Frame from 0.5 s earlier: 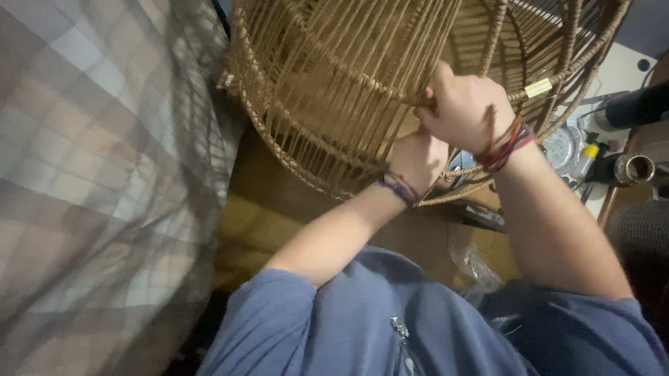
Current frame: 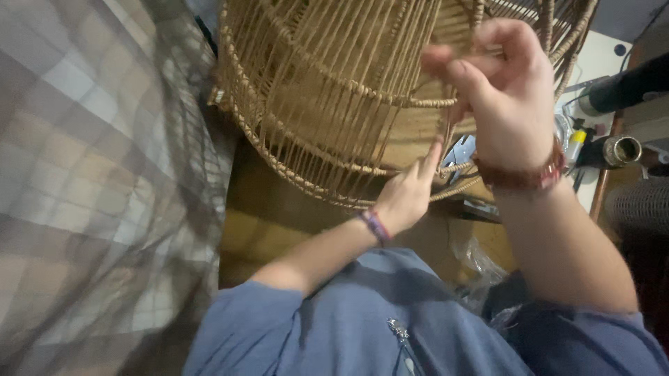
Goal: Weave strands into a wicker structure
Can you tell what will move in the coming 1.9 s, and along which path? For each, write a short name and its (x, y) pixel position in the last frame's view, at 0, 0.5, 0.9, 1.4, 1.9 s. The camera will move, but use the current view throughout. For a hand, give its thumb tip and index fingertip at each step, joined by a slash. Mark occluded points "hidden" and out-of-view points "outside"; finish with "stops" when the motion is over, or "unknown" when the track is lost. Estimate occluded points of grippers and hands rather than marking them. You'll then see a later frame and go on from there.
tan wicker weaving strand: (446, 131) (405, 231) (415, 200) (393, 198) (406, 217)
left hand: (425, 181)/(437, 143) (388, 198)/(380, 203) (389, 205)/(388, 210) (381, 202)/(387, 200) (382, 203)/(388, 199)
right hand: (447, 72)/(467, 54) (476, 176)/(459, 169) (491, 177)/(479, 189) (414, 191)/(404, 182) (446, 171)/(412, 174)

